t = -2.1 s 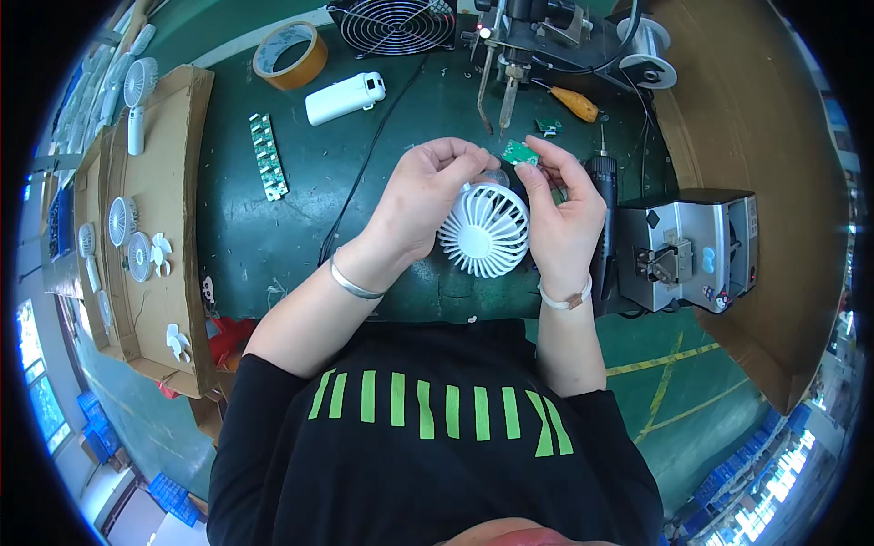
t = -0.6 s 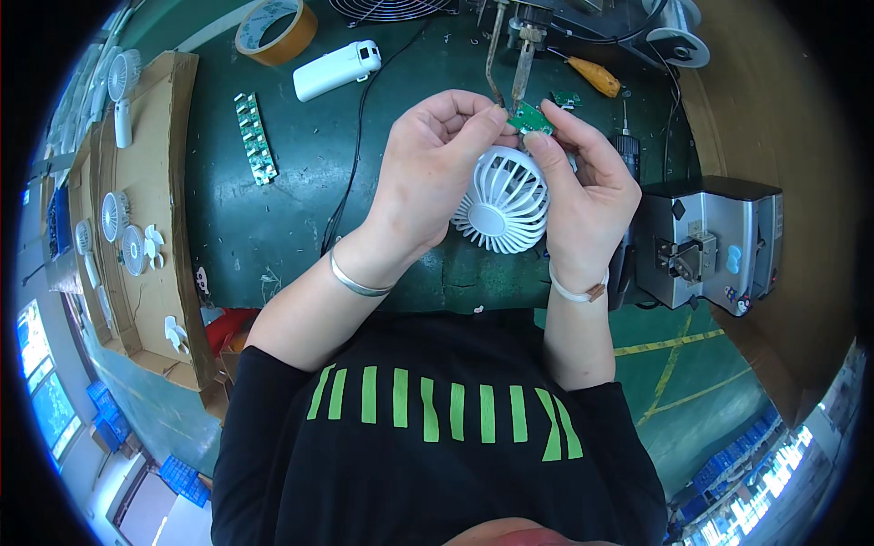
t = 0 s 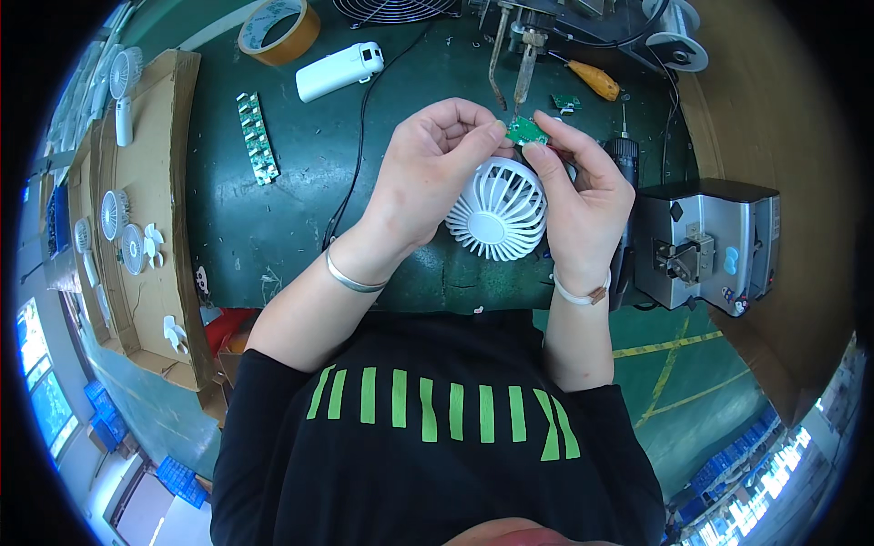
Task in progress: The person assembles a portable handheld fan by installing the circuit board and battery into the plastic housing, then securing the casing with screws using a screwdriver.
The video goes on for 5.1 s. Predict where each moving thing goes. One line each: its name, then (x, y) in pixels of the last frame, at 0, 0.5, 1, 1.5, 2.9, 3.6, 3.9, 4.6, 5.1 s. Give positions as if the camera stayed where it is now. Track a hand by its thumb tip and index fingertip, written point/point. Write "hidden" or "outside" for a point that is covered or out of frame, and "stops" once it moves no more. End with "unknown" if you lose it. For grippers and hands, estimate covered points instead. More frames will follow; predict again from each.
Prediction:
white handheld fan: (496, 205) (497, 203) (498, 201) (494, 211) (399, 227) (459, 211) (410, 229) (381, 227) (380, 206)
small green circuit board: (526, 132) (527, 132) (528, 129) (524, 139) (459, 300) (470, 293) (450, 284) (414, 260) (412, 255)
left hand: (496, 126)/(500, 128) (504, 126)/(506, 129) (504, 122)/(507, 123) (499, 134)/(503, 136) (356, 249)/(310, 224) (414, 267)/(433, 245) (409, 281)/(431, 264) (368, 242)/(407, 263) (384, 234)/(406, 249)
right hand: (528, 151)/(540, 119) (530, 150)/(542, 119) (529, 148)/(542, 116) (527, 158)/(538, 127) (459, 243)/(415, 249) (512, 254)/(465, 211) (464, 233)/(430, 226) (454, 276)/(426, 277) (414, 254)/(420, 254)

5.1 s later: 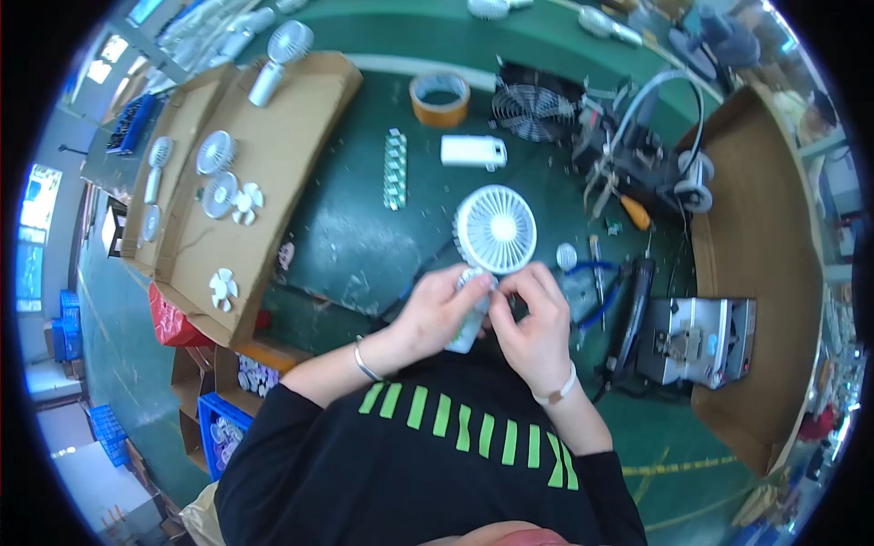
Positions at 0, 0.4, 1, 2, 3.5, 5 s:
white handheld fan: (488, 257) (483, 254) (491, 264) (475, 278) (451, 243) (352, 206)
small green circuit board: (501, 295) (498, 293) (497, 297) (481, 301) (474, 275) (362, 226)
left hand: (485, 275)/(489, 295) (482, 274)/(492, 283) (487, 278)/(506, 290) (469, 282)/(500, 290) (461, 267)/(489, 247) (357, 221)/(390, 194)
right hand: (502, 295)/(506, 296) (510, 292)/(509, 278) (516, 306)/(504, 290) (506, 307)/(502, 293) (470, 309)/(474, 298) (457, 185)/(472, 171)

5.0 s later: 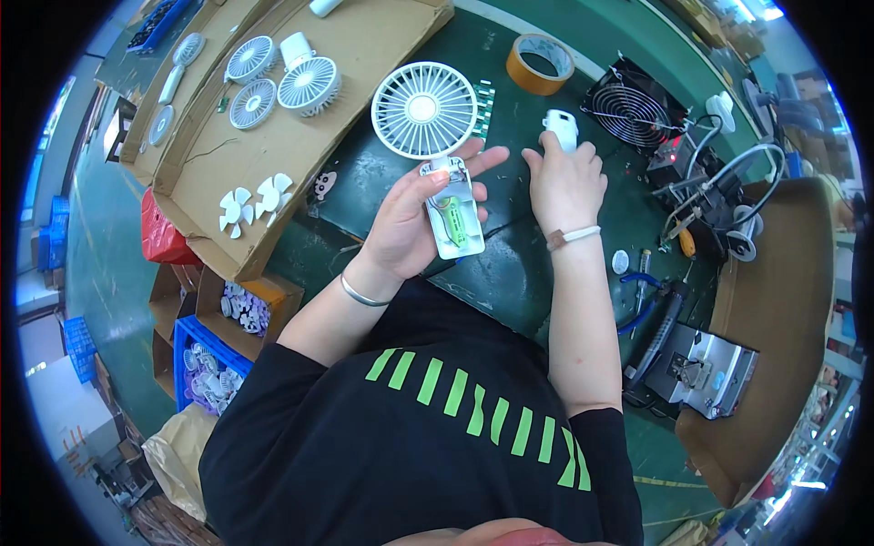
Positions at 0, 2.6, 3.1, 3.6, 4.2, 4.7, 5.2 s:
white handheld fan: (437, 147) (516, 242) (516, 243) (525, 263) (525, 270) (516, 280) (530, 281)
white plastic handle cover: (560, 136) (541, 322) (536, 326) (540, 329) (533, 332) (529, 341) (525, 350)
black electric screwdriver: (655, 334) (693, 416) (747, 425) (680, 436) (643, 430) (630, 436) (728, 445)
left hand: (443, 167)/(480, 147) (563, 313)/(584, 293) (568, 310)/(573, 298) (573, 324)/(579, 304) (569, 329)/(573, 309) (568, 349)/(578, 333) (564, 343)/(584, 321)
right hand: (533, 156)/(551, 147) (720, 468)/(715, 384) (760, 473)/(764, 402) (668, 465)/(703, 437) (614, 443)/(644, 437) (609, 488)/(608, 473) (715, 516)/(756, 423)

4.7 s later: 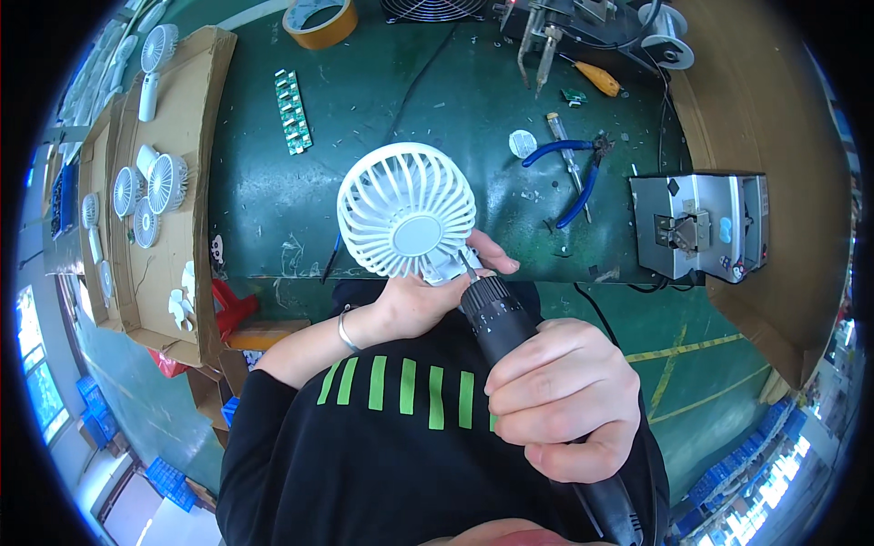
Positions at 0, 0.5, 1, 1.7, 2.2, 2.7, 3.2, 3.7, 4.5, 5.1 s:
white handheld fan: (418, 227) (430, 220) (441, 208) (473, 219) (487, 221) (364, 171) outside outside hidden hidden
white plastic handle cover: (454, 283) (444, 297) (454, 276) (465, 294) (473, 296) (376, 230) outside outside hidden hidden
black electric screwdriver: (549, 396) (767, 317) (674, 336) (596, 373) (588, 381) (589, 313) (560, 293) (563, 296) (558, 309) (606, 272)
white handheld fan: (154, 66) (154, 66) (154, 66) (154, 66) (154, 66) (154, 66) (154, 66) (166, 55) (371, 143) (389, 127)
left hand: (490, 278)/(495, 253) (462, 279)/(496, 235) (482, 249)/(491, 231) (493, 266)/(501, 256) (496, 277)/(505, 265) (296, 171)/(371, 206) (196, 7)/(198, 6) (165, 79)/(149, 87) (388, 219)/(398, 149) (426, 192)/(415, 132)
right hand: (556, 465)/(545, 447) (776, 421)/(795, 277) (745, 388)/(733, 307) (603, 398)/(615, 358) (617, 439)/(615, 383) (639, 404)/(570, 260) (595, 358)/(515, 240) (495, 267)/(525, 262) (493, 291)/(496, 263) (661, 344)/(585, 230)

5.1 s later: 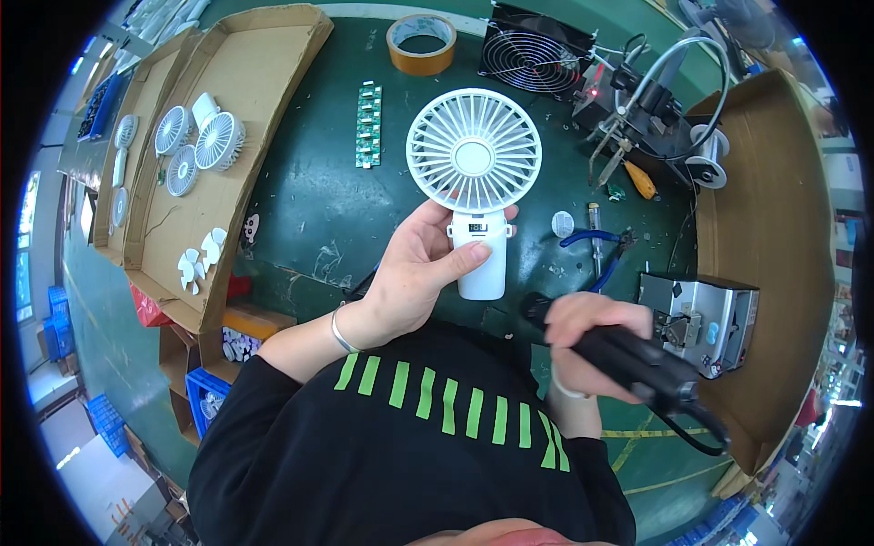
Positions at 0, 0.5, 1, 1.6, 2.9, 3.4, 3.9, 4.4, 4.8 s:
black electric screwdriver: (615, 352) (691, 335) (645, 334) (639, 332) (652, 326) (653, 335) (636, 315) (620, 291) (620, 291)
white handheld fan: (477, 184) (456, 199) (455, 201) (462, 189) (469, 203) (429, 213) (431, 248) (459, 262) (479, 307)
left hand: (490, 250)/(491, 193) (482, 280)/(490, 210) (485, 295)/(490, 218) (494, 266)/(473, 200) (496, 306)/(500, 207) (451, 273)/(471, 194) (477, 315)/(492, 247) (523, 318)/(538, 267) (543, 407)/(580, 377)
right hand: (645, 415)/(606, 316) (711, 404)/(713, 292) (664, 408)/(650, 282) (664, 398)/(640, 279) (688, 385)/(651, 275) (657, 381)/(659, 279) (648, 320)/(626, 289) (565, 336)/(577, 286) (574, 345)/(592, 324)

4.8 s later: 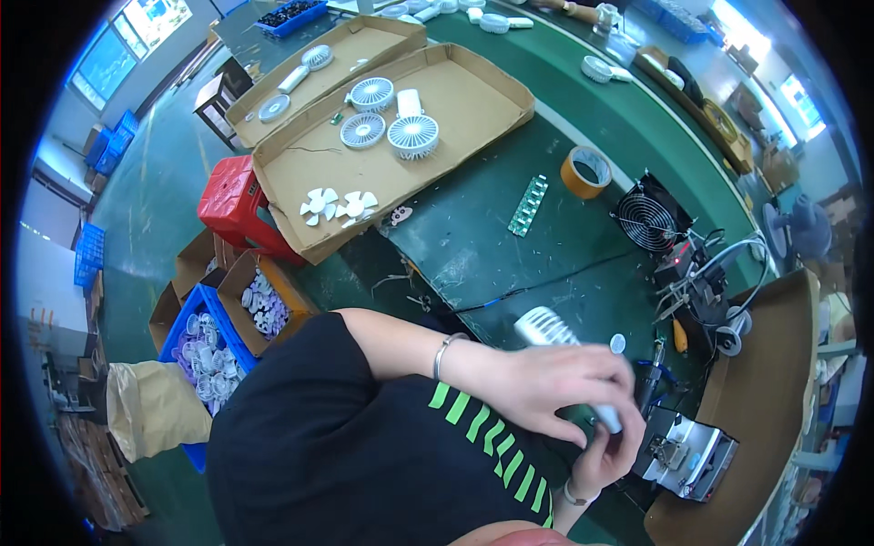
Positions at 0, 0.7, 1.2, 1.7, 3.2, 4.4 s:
white handheld fan: (567, 355) (542, 328) (539, 329) (539, 334) (541, 330) (508, 314)
large brown cardboard tray: (751, 409) (740, 460) (735, 466) (745, 420) stops
yellow utility knife: hidden hidden hidden hidden (615, 442) (553, 371)
left hand: (582, 442)/(622, 418) (539, 351)/(578, 348) (542, 353)/(573, 347) (546, 358)/(572, 353) (545, 350)/(556, 331) (514, 331)/(519, 310)
right hand: (602, 421)/(623, 406) (671, 528)/outside outside/(691, 538) (734, 400)/(745, 387) (596, 455)/(628, 439) (558, 393)/(575, 357)

